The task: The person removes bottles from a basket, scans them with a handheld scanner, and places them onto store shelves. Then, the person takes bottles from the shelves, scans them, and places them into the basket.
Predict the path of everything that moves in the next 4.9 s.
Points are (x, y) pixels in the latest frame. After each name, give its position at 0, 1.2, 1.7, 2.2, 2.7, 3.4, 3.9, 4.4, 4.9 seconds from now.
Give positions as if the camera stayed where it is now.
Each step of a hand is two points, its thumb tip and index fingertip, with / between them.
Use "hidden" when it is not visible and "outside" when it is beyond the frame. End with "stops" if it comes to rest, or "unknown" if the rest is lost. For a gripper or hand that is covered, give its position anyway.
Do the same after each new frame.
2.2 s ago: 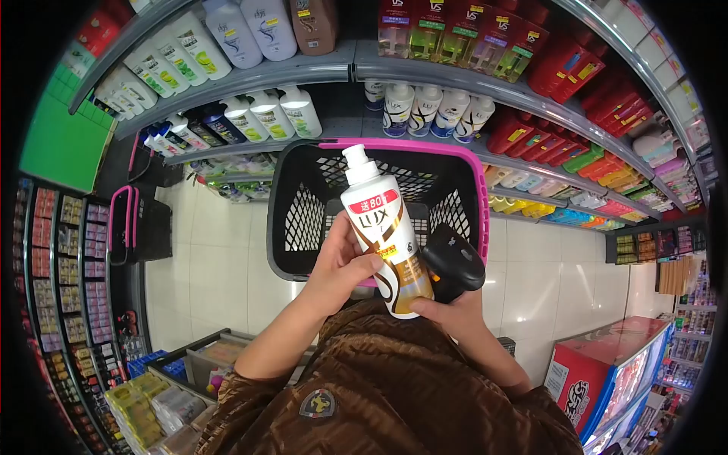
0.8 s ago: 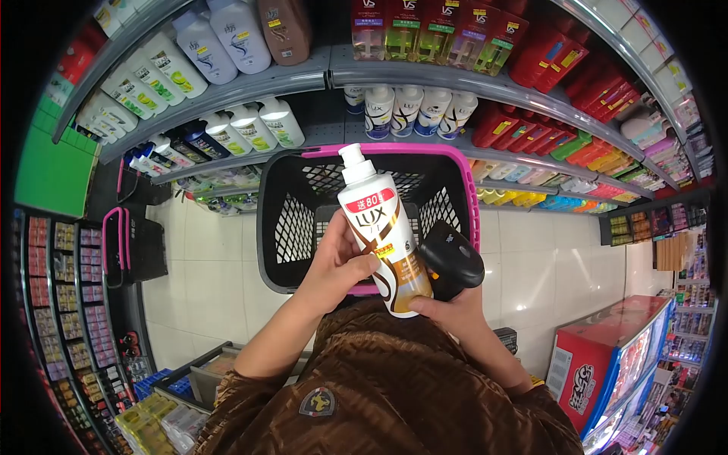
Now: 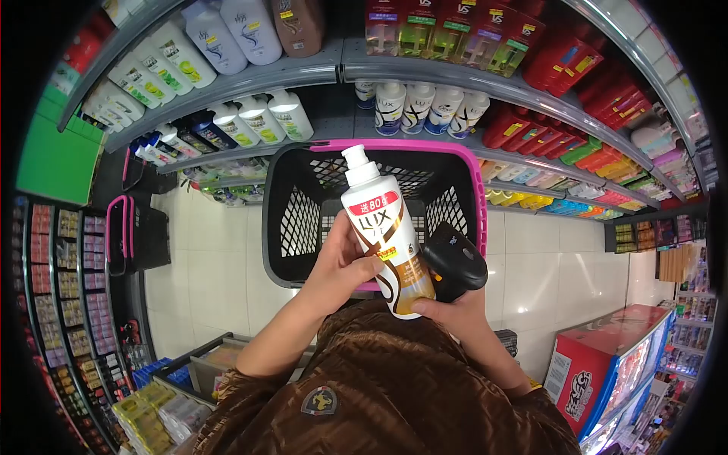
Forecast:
white and gold LUX pump bottle: (386, 237) (373, 238) (372, 236) (395, 244) (379, 242) (292, 242) (347, 226) (335, 224) (334, 115)
black handheld barcode scanner: (454, 260) (440, 267) (440, 259) (444, 260) (449, 260) (356, 320) (426, 257) (408, 247) (415, 282)
left hand: (379, 265)/(373, 205) (365, 264)/(363, 207) (367, 263)/(360, 208) (394, 271)/(381, 216) (378, 270)/(364, 215) (250, 212)/(318, 195) (318, 218)/(342, 195) (341, 254)/(343, 209) (333, 129)/(332, 97)
right hand: (414, 308)/(431, 247) (395, 310)/(419, 249) (397, 309)/(414, 249) unknown

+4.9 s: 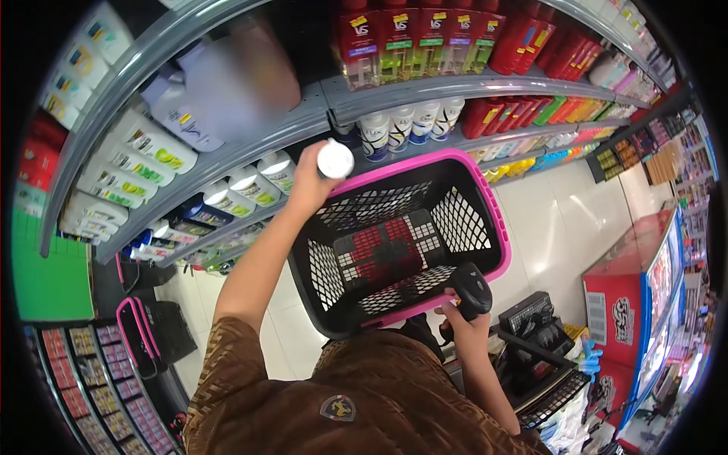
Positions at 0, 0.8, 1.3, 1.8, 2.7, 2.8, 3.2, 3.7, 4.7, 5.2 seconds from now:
white and gold LUX pump bottle: (334, 162) (346, 139) stops
black handheld barcode scanner: (471, 291) (502, 271) (495, 274) (480, 280) (451, 249) (445, 253) (436, 276) (386, 350) (502, 285) (428, 311)
left hand: (338, 175)/(328, 145) (353, 145)/(333, 131) (354, 141)/(335, 128) (353, 142)/(335, 130) (341, 278)/(339, 272) (337, 284)/(332, 278) (312, 299)/(305, 290) (312, 350)/(307, 339) (510, 290)/(501, 278) (449, 309)/(444, 310)
right hand: (446, 305)/(453, 287) (485, 285)/(486, 270) (480, 288)/(481, 276) (463, 294)/(464, 284) (450, 273)/(447, 265) (448, 278)/(443, 269) (436, 299)/(433, 289) (384, 376)/(381, 356) (525, 320)/(517, 298) (486, 317)/(476, 303)

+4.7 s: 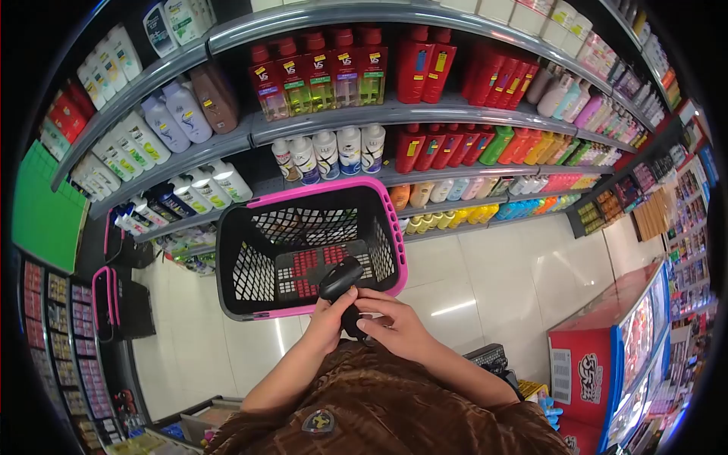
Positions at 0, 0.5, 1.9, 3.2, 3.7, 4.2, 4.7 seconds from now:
black handheld barcode scanner: (341, 282) (265, 285) (230, 293) (152, 252) (147, 247) (124, 263) (127, 267)
blue and white Head & Shoulders bottle: hidden hidden hidden (77, 191) (77, 191) (74, 192) (63, 209)
left hand: (351, 290)/(352, 281) (281, 287)/(280, 290) (230, 321)/(233, 308) (133, 268)/(139, 259) (93, 234)/(89, 223) (73, 185)/(65, 177) (68, 206)/(59, 204)
right hand: (363, 324)/(358, 300) (323, 310)/(319, 296) (229, 327)/(233, 306) (147, 270)/(151, 266) (144, 262)/(146, 259) (120, 276)/(125, 275) (122, 279)/(127, 280)

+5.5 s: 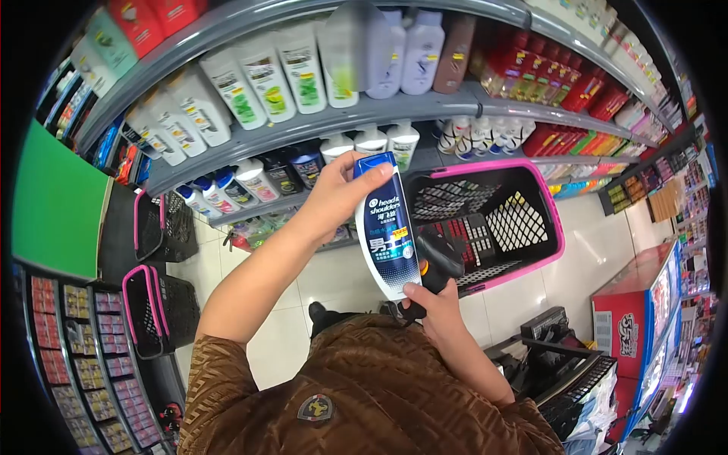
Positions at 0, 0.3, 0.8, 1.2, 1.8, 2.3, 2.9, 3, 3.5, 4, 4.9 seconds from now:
black handheld barcode scanner: (439, 259) (466, 255) (530, 278) (542, 266) (549, 253) (473, 243) (332, 246) (332, 244) (325, 241) (374, 233) (547, 254)
blue and white Head & Shoulders bottle: (387, 227) (423, 226) (470, 216) (460, 234) (446, 258) (437, 272) stops
white Pantene bottle with gold cap: (157, 136) (157, 136) (157, 136) (157, 136) (157, 136) (157, 136) (157, 136) (157, 136) (146, 162) (310, 213) (501, 227)
left hand: (390, 169)/(382, 169) (434, 175)/(427, 177) (475, 223)/(470, 205) (448, 260)/(447, 246) (432, 275)/(431, 266) (444, 223)/(441, 213) (160, 155)/(135, 153) (163, 150)/(138, 149) (170, 162)/(157, 157) (337, 241)/(326, 214) (495, 228)/(487, 211)
right hand: (403, 287)/(416, 269) (439, 279)/(447, 262) (515, 279)/(517, 276) (530, 268)/(530, 266) (540, 261)/(539, 257) (461, 263)/(463, 257) (322, 265)/(325, 263) (322, 264)/(326, 261) (313, 262)/(317, 257) (346, 267)/(360, 242) (533, 265)/(535, 257)

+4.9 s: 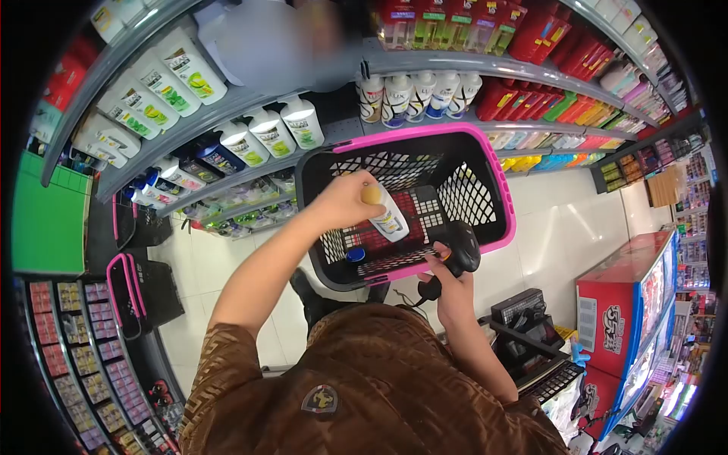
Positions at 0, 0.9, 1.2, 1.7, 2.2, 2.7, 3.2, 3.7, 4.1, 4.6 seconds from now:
black handheld barcode scanner: (458, 248) (458, 257) (409, 243) (240, 228) (183, 235) (181, 236) (221, 235) (363, 253) (459, 250) (503, 256)
white Pantene bottle with gold cap: (386, 212) (375, 243) (373, 249) stops
white Pantene bottle with purple label: (100, 149) (100, 149) (100, 149) (100, 149) (103, 145) (93, 202) (191, 207) (301, 213) (398, 217) (393, 227)
left hand: (380, 212)/(373, 191) (380, 256)/(375, 243) (379, 216)/(381, 206) (204, 229)/(203, 215) (108, 154)/(91, 154) (95, 186)/(77, 192) (162, 212)/(181, 199) (234, 151)/(264, 141) (378, 194)/(377, 188) (400, 246)/(399, 232)
right hand: (433, 261)/(441, 251) (437, 272)/(438, 264) (390, 261)/(395, 251) (230, 250)/(234, 245) (177, 252)/(182, 248) (173, 254)/(180, 248) (203, 261)/(209, 240) (326, 279)/(334, 246) (441, 254)/(443, 245) (491, 266)/(495, 258)

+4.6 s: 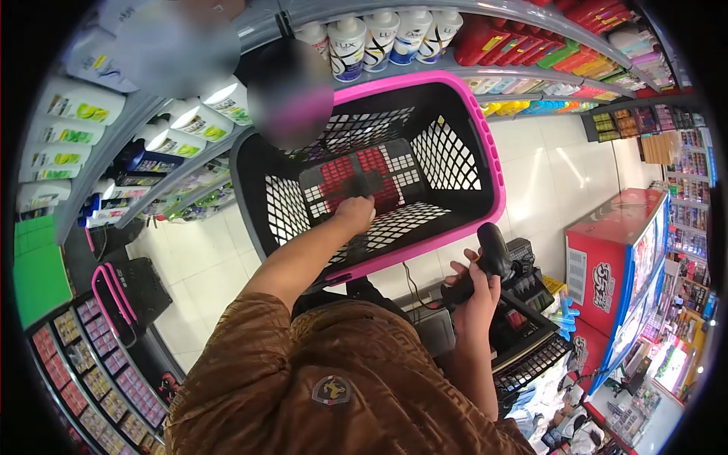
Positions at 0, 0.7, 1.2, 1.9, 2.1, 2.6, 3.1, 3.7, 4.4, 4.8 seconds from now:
black handheld barcode scanner: (489, 253) (395, 227) (406, 260) (462, 255) (474, 254) (407, 258) (156, 277) (132, 291) (124, 298) (209, 293)
white Pantene bottle with purple label: (352, 215) (351, 216) (355, 216) (368, 215) (364, 215) (360, 217) (360, 217) (360, 217) (360, 217) hidden
white Pantene bottle with gray label: (45, 187) (45, 187) (45, 187) (45, 187) (45, 187) (45, 187) (45, 187) (43, 180) (84, 279) (148, 278)
left hand: (368, 222)/(366, 205) (338, 205)/(337, 189) (347, 219)/(348, 208) (361, 222)/(363, 210) (355, 225)/(359, 211) (359, 213)/(358, 188) (118, 254)/(109, 240) (57, 190)/(42, 195) (99, 306)/(94, 278) (101, 248)/(119, 223)
right hand: (474, 267)/(479, 252) (377, 256)/(380, 240) (378, 280)/(386, 264) unknown

